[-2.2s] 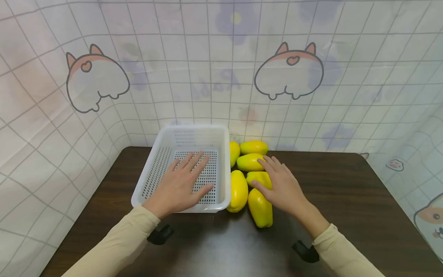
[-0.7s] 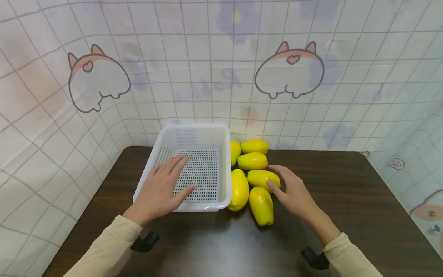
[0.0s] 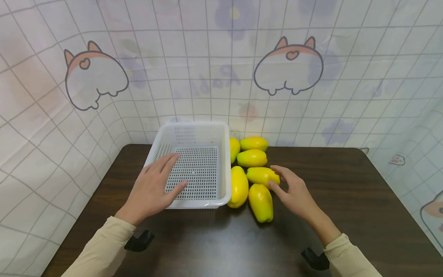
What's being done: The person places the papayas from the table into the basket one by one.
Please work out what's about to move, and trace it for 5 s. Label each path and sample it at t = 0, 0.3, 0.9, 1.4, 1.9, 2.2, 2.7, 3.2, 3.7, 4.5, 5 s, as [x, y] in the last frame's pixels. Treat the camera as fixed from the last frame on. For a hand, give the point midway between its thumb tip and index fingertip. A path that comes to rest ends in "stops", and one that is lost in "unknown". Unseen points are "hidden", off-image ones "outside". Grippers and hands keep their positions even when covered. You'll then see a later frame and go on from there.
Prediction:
left hand: [184, 168] [179, 170] [172, 171] [166, 172] [159, 174] [157, 177] [158, 180] [158, 180] [154, 179] [143, 174] [142, 176]
right hand: [267, 174] [267, 176] [268, 178] [268, 182] [271, 185] [270, 188] [266, 190] [264, 193] [263, 194] [261, 195] [265, 193]

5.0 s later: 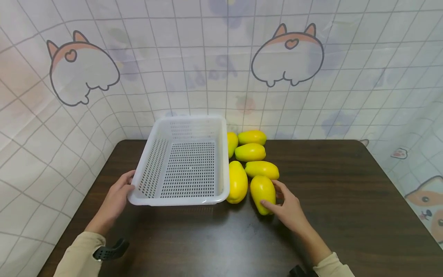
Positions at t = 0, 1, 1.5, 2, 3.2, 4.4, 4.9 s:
yellow papaya: [263, 195] [264, 183] [261, 178] [256, 175] [243, 167] [234, 166] [232, 166]
right hand: [264, 188] [266, 177] [263, 173] [258, 169] [246, 162] [237, 160] [234, 160]

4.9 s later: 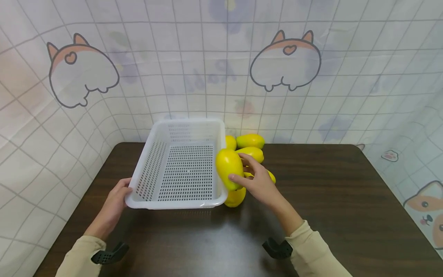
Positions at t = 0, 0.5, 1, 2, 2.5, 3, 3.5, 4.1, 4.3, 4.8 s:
yellow papaya: [230, 169] [224, 170] [217, 172] [210, 175] [201, 188] stops
right hand: [233, 163] [228, 163] [222, 164] [215, 168] [214, 173] [219, 171] [227, 171] [240, 169] [248, 167] [262, 168]

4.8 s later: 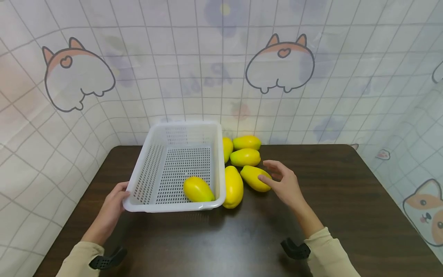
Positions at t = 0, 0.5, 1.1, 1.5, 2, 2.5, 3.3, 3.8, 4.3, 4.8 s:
yellow papaya: [256, 178] [256, 178] [256, 178] [256, 178] [255, 178] [255, 177] [256, 176] [256, 172] [254, 170] [254, 168]

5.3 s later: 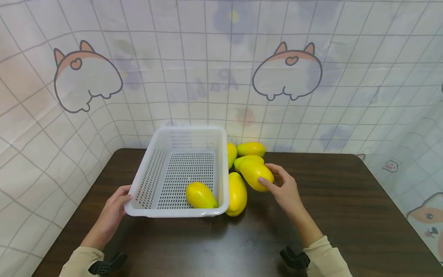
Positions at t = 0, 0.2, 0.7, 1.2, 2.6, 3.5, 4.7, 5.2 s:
yellow papaya: [257, 175] [256, 175] [253, 173] [251, 173] [238, 177] [230, 179] [222, 180] [215, 182]
right hand: [260, 171] [260, 170] [258, 170] [256, 170] [244, 173] [236, 174] [227, 175] [221, 176]

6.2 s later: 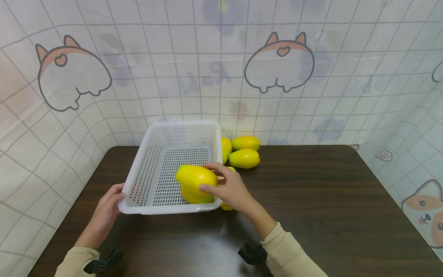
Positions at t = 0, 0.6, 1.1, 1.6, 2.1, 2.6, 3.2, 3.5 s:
yellow papaya: [197, 180] [189, 183] [185, 187] [180, 189] [172, 190] stops
right hand: [202, 174] [194, 177] [189, 180] [184, 182] [182, 183] [190, 178] [202, 173] [206, 172]

